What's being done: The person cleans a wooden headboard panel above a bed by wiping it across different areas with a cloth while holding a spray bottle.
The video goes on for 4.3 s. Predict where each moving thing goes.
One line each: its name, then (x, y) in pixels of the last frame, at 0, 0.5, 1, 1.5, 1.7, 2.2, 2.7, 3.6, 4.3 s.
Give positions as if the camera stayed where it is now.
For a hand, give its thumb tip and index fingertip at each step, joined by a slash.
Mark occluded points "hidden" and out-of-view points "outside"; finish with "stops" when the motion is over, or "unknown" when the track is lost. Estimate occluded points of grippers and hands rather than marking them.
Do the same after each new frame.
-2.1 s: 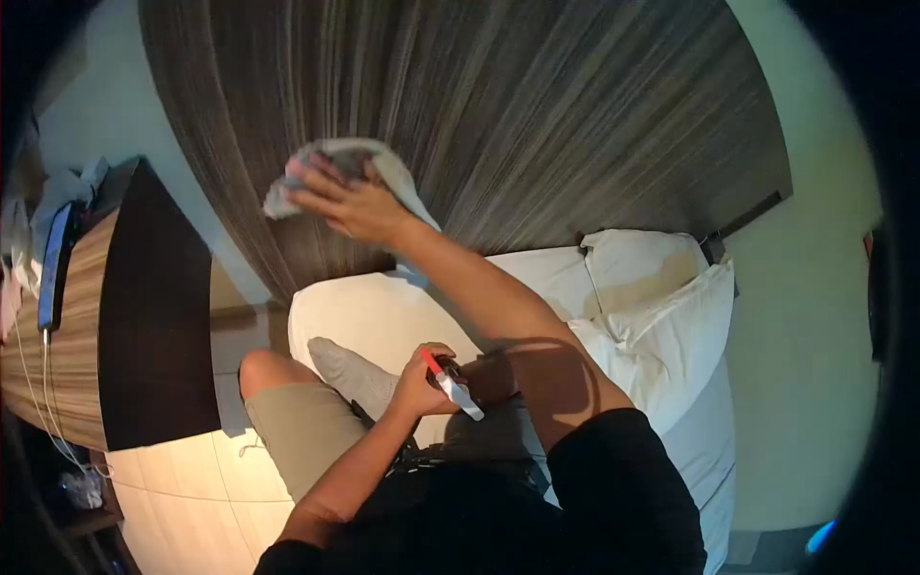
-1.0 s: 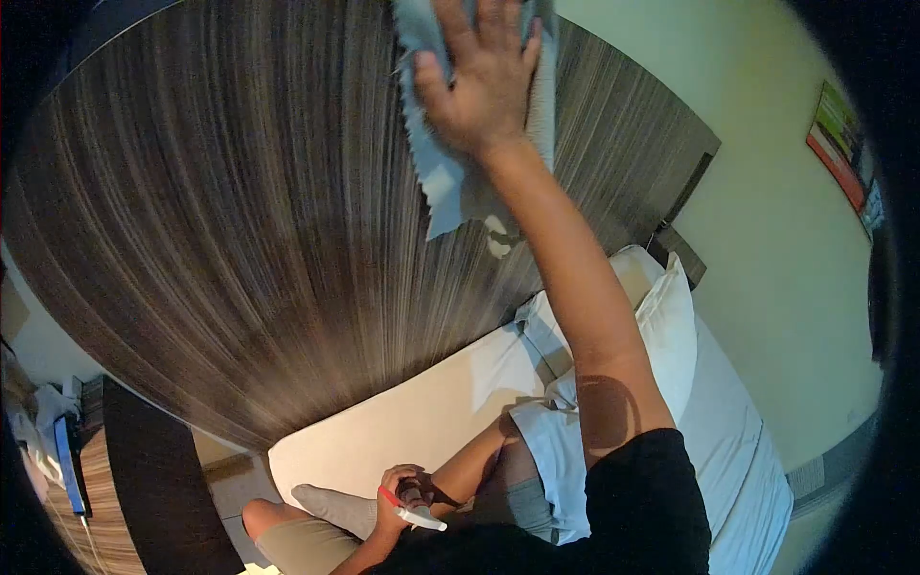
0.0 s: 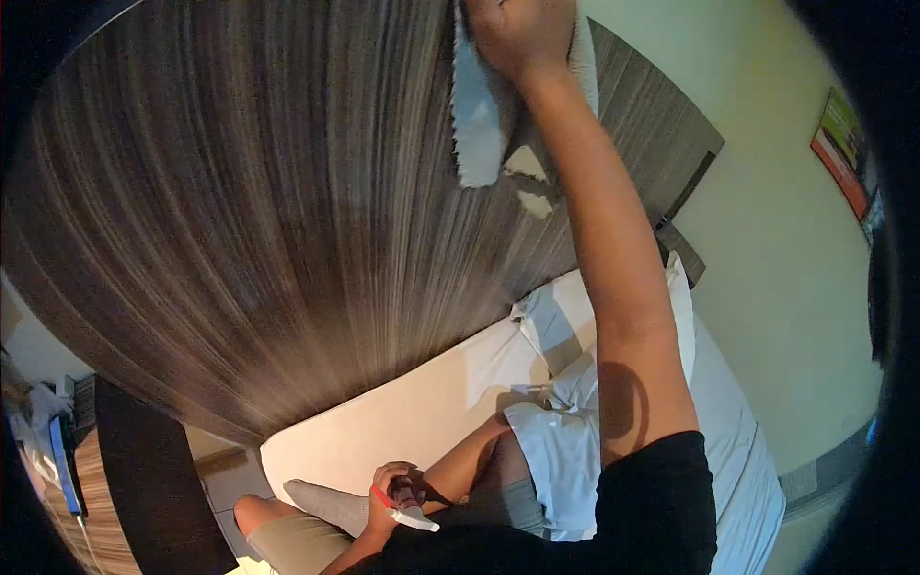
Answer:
light blue-grey cleaning cloth: (503, 86) (578, 101) (362, 91) (363, 79) (422, 77) (541, 97) (591, 92) (499, 89) (567, 94)
right hand: outside (580, 4)/(577, 3) outside outside outside outside/(560, 0) (596, 8)/(590, 12) outside (587, 3)/(580, 12)

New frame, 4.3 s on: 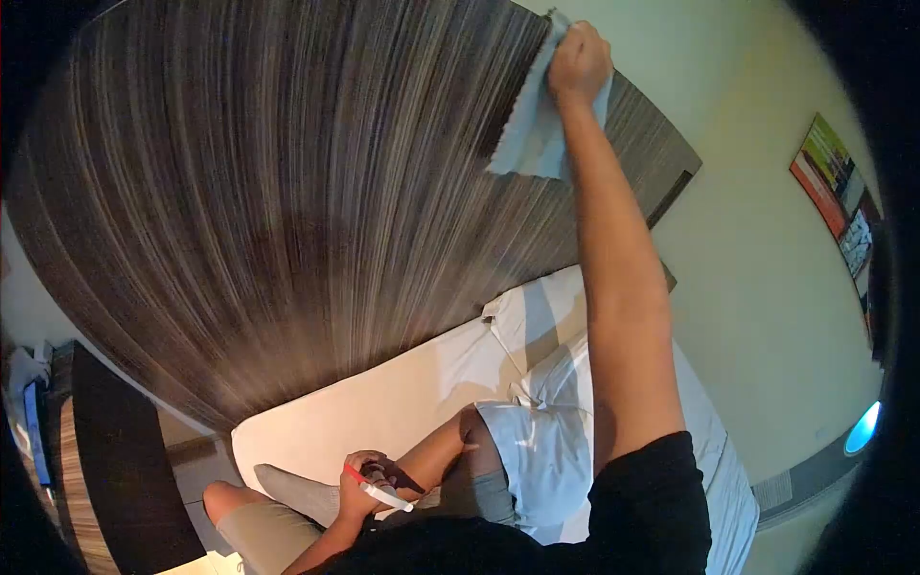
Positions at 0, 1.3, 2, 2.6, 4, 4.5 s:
light blue-grey cleaning cloth: (546, 108) (540, 136) (395, 127) (445, 214) (457, 176) (469, 188)
right hand: (573, 27)/(566, 35) (574, 51)/(588, 37) (326, 43)/outside (404, 188)/(430, 130) (503, 79)/(551, 55) (503, 117)/(544, 112)

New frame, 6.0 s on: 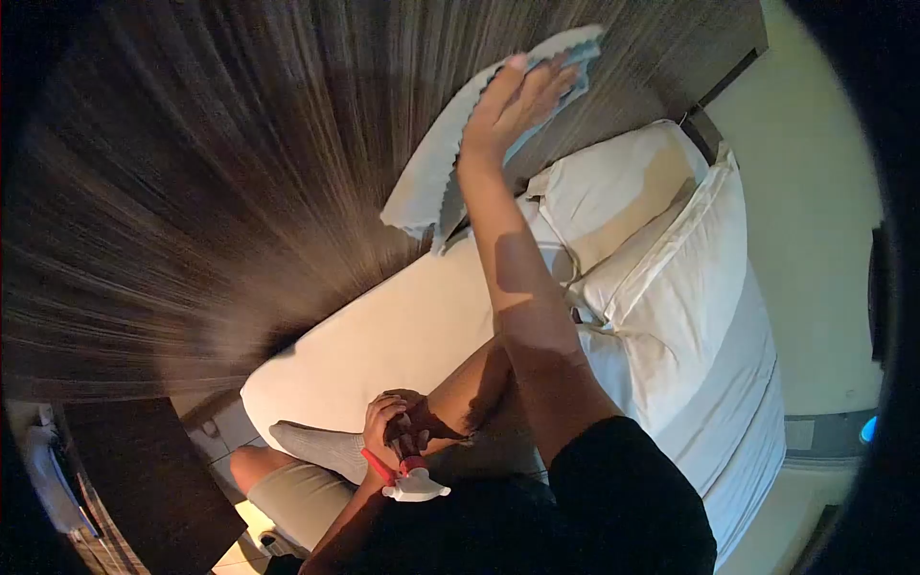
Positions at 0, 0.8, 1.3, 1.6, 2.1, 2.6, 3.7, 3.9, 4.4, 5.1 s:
light blue-grey cleaning cloth: (467, 132) (491, 172) (488, 151) (488, 176) (491, 173) (440, 206) (452, 194) (464, 201) (429, 203) (449, 154)
right hand: (512, 63)/(559, 54) (503, 133)/(537, 116) (489, 115)/(519, 75) (504, 149)/(530, 124) (458, 151)/(523, 117) (408, 186)/(468, 157) (406, 181)/(460, 132) (439, 184)/(487, 153) (361, 205)/(405, 139) (381, 157)/(417, 86)

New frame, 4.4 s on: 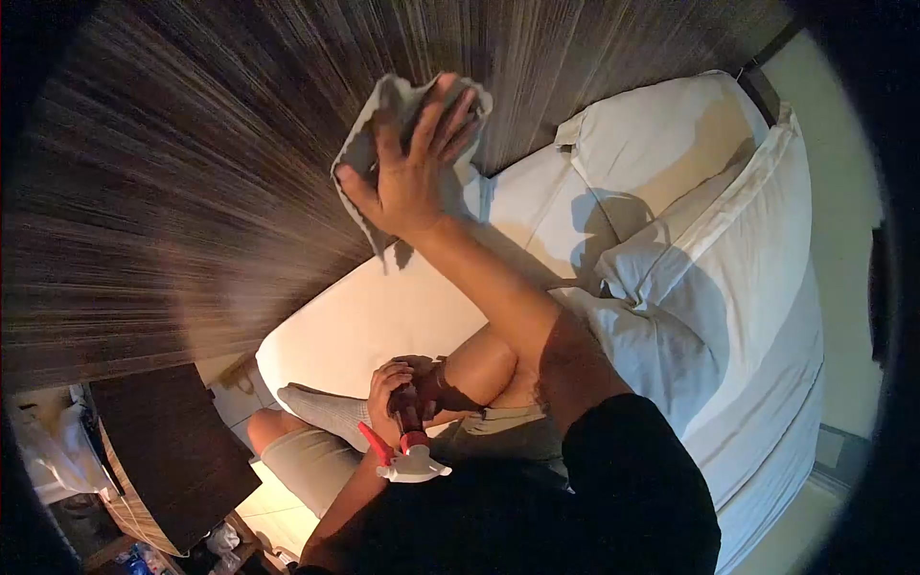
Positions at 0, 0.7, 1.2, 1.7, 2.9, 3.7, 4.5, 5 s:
light blue-grey cleaning cloth: (413, 161) (416, 104) hidden hidden hidden hidden hidden hidden
spray bottle with white and red trigger head: (410, 433) (412, 427) (416, 422) (412, 411) (411, 409) (407, 409) (410, 407) (405, 413)
right hand: (337, 171)/(373, 93) (338, 118)/(364, 32) unknown

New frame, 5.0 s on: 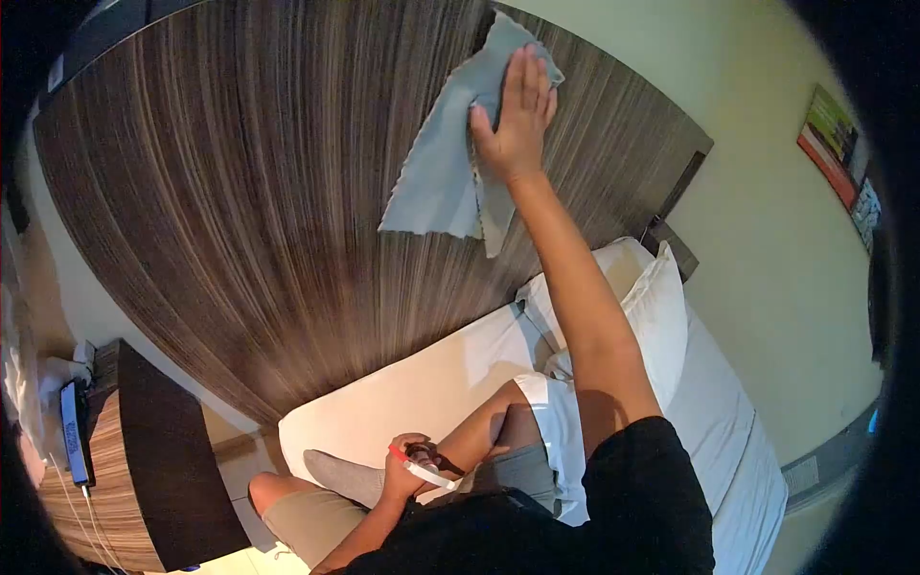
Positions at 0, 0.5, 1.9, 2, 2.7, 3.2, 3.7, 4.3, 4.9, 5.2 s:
light blue-grey cleaning cloth: (467, 144) (471, 178) (496, 186) (527, 180) (536, 171) (463, 123) (539, 171) (437, 108) (204, 164) (150, 217)
spray bottle with white and red trigger head: (423, 464) (422, 465) (422, 436) (423, 430) (418, 427) (419, 430) (409, 434) (414, 429) (413, 438) (407, 444)
left hand: (436, 461)/(422, 441) (437, 459)/(422, 441) (447, 439)/(428, 405) (445, 441)/(414, 404) (436, 437)/(429, 423) (432, 439)/(423, 428) (424, 441)/(419, 431) (425, 439)/(419, 431) (426, 447)/(420, 432) (423, 449)/(415, 441)
right hand: (464, 108)/(488, 53) (457, 158)/(444, 117) (481, 166)/(495, 118) (517, 149)/(547, 109) (529, 141)/(558, 105) (427, 81)/(464, 22) (526, 142)/(561, 110) (413, 47)/outside (167, 133)/(120, 93) (117, 239)/(72, 205)

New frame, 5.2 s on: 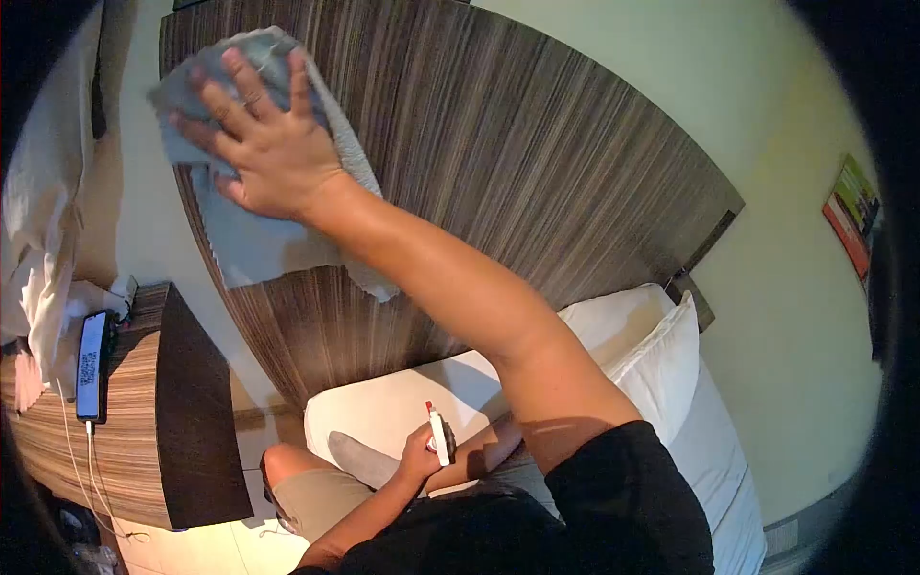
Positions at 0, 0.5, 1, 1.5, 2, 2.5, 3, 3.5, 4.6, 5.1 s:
light blue-grey cleaning cloth: (266, 165) (416, 191) (578, 166) (561, 228) (387, 178) (252, 249) (399, 250) (534, 250) (435, 255) (270, 284)
spray bottle with white and red trigger head: (438, 437) (432, 445) (434, 447) (437, 445) (436, 445) (429, 449) (422, 459) (424, 460) (433, 450) (430, 453)
right hand: (221, 177)/(184, 125) (374, 211)/(341, 161) (566, 127)/(594, 87) (587, 180)/(614, 181) (342, 136)/(381, 67) (240, 281)/(192, 249) (375, 268)/(354, 232) (525, 227)/(556, 194) (399, 252)/(451, 197) (252, 313)/(221, 280)

